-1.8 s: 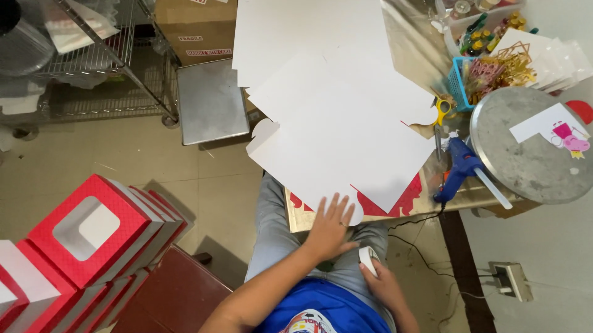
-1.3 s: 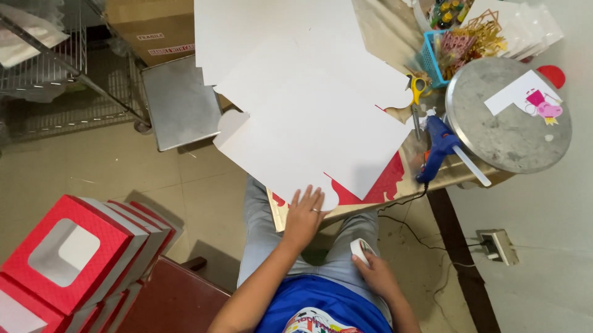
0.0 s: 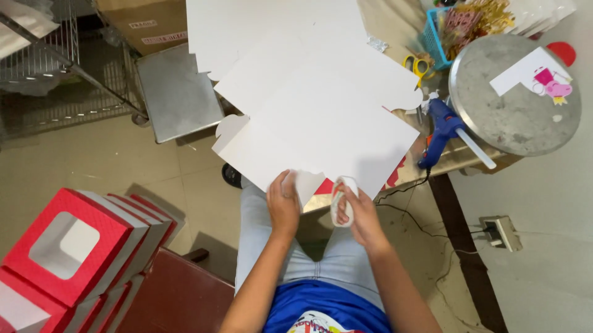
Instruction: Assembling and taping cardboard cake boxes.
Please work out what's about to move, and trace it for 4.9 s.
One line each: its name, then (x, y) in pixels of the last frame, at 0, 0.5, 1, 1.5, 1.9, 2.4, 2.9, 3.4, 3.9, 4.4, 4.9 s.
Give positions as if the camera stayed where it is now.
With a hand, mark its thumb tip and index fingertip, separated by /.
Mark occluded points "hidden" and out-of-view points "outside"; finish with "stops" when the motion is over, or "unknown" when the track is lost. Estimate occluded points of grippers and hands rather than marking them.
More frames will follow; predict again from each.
white tape roll: (344, 201) (319, 192) (325, 161) (317, 177) (322, 167) (325, 164) (321, 190) (322, 184) (331, 166) (322, 170) (329, 168)
flat white cardboard box blank: (320, 116) (315, 118) (306, 101) (304, 102) (305, 99) (304, 98) (308, 102) (309, 101) (307, 102) (311, 103) (311, 104)
left hand: (290, 182)/(283, 171) (308, 191)/(295, 166) (311, 187)/(298, 159) (297, 186)/(294, 167) (307, 197)/(304, 170) (314, 187)/(315, 161) (323, 214)/(326, 167) (327, 210)/(322, 162) (313, 219)/(294, 162) (305, 206)/(298, 164) (303, 205)/(297, 163)
right hand: (346, 188)/(337, 188) (330, 173)/(317, 183) (335, 143)/(323, 154) (327, 162)/(313, 171) (331, 155)/(318, 163) (341, 148)/(332, 150) (329, 178)/(331, 169) (323, 214)/(327, 166) (320, 182)/(336, 147) (314, 180)/(330, 151) (319, 181)/(331, 154)

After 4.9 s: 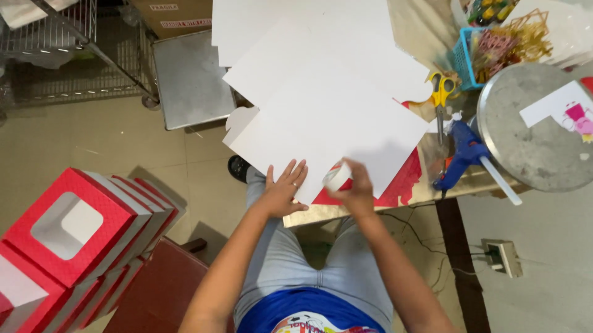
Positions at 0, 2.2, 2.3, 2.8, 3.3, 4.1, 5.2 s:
white tape roll: (337, 177) (324, 181) (324, 182) (324, 184) (322, 197) (327, 184) (325, 192)
flat white cardboard box blank: (326, 109) (334, 96) (334, 96) (334, 96) (325, 106) stops
right hand: (325, 189)/(341, 163) (313, 194)/(330, 163) (312, 195)/(330, 163) (311, 198)/(333, 168) (312, 210)/(330, 179) (320, 197)/(337, 166) (316, 205)/(332, 175)

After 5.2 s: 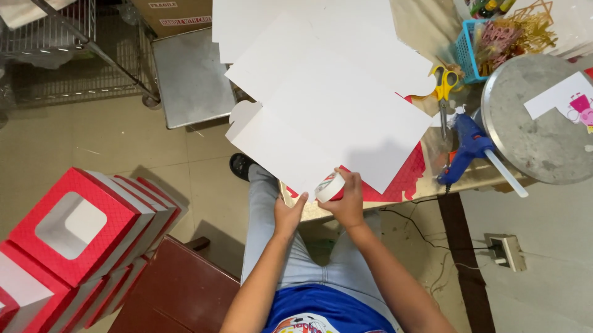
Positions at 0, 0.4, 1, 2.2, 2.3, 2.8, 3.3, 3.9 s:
white tape roll: (330, 187) (319, 197) (322, 193) (317, 196) (333, 183) (444, 192) (415, 240) (375, 216)
left hand: (305, 194)/(295, 188) (305, 195)/(295, 188) (304, 194)/(297, 187) (300, 194)/(295, 186) (300, 194)/(294, 186) (294, 195)/(261, 184) (347, 231)/(345, 197) (331, 196)/(326, 173)
right hand: (320, 200)/(337, 169) (314, 209)/(324, 179) (314, 201)/(332, 173) (311, 208)/(326, 176) (320, 198)/(338, 167) (458, 202)/(426, 182) (427, 242)/(404, 233) (359, 223)/(385, 203)

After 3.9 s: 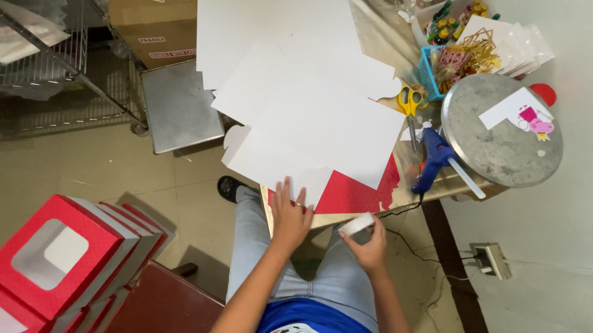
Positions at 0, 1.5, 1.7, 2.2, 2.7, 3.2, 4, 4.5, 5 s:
white tape roll: (358, 228) (313, 207) (321, 196) (320, 196) (321, 183) (325, 181) (331, 181) (326, 189) (326, 185)
left hand: (313, 209)/(308, 187) (308, 221)/(307, 198) (308, 216)/(306, 195) (306, 219)/(303, 198) (305, 216)/(303, 193) (313, 222)/(301, 192) (319, 224)/(302, 192) (319, 225)/(297, 189) (318, 225)/(294, 187)
right hand: (343, 235)/(366, 215) (302, 217)/(301, 227) (318, 194)/(313, 209) (313, 188)/(305, 187) (317, 175)/(315, 180) (321, 172)/(319, 178) (323, 177)/(322, 181) (319, 183)/(317, 186) (315, 184)/(314, 188)

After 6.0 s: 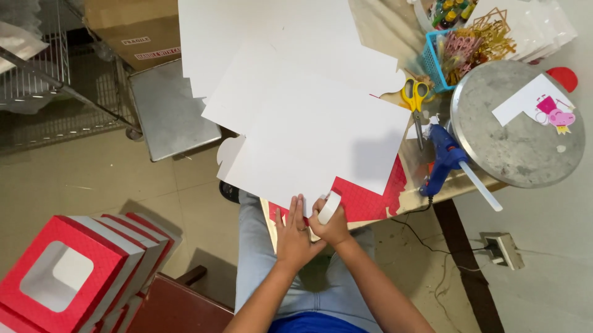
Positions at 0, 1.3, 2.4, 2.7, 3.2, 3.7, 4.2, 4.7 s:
white tape roll: (328, 208) (377, 250) (406, 273) (397, 279) (391, 275) (402, 280) (402, 283) (410, 282)
flat white cardboard box blank: (306, 114) (309, 110) (311, 115) (313, 110) (313, 113) (310, 98) (307, 98) (294, 156)
left hand: (327, 240)/(298, 201) (322, 226)/(284, 190) (226, 169)/(205, 157) (275, 192)/(260, 174) (384, 256)/(391, 225) (332, 207)/(314, 181) (336, 183)/(321, 168) (219, 234)/(205, 223)
right hand: (315, 211)/(316, 211) (380, 241)/(375, 243) (403, 261)/(394, 264) (392, 264)/(384, 270) (385, 264)/(378, 269) (404, 264)/(391, 271) (406, 267)/(392, 273) (415, 266)/(401, 270)

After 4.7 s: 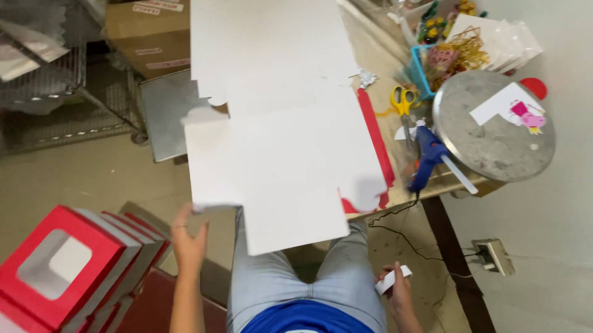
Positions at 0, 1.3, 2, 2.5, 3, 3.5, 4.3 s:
white tape roll: (393, 278) (343, 254) (346, 248) (367, 214) (362, 239) (341, 215) (323, 207)
flat white cardboard box blank: (285, 153) (270, 168) (272, 166) (261, 150) (261, 150) (265, 155) (267, 154)
left hand: (212, 221)/(199, 210) (200, 210)/(182, 196) (297, 235)/(304, 230) (310, 204)/(312, 183) (317, 203)/(313, 191) (325, 201)/(305, 177) (284, 184)/(280, 172)
right hand: (398, 263)/(385, 268) (317, 258)/(316, 250) (321, 251)/(322, 245) (350, 204)/(345, 203) (364, 235)/(360, 250) (331, 214)/(338, 215) (316, 204)/(326, 209)

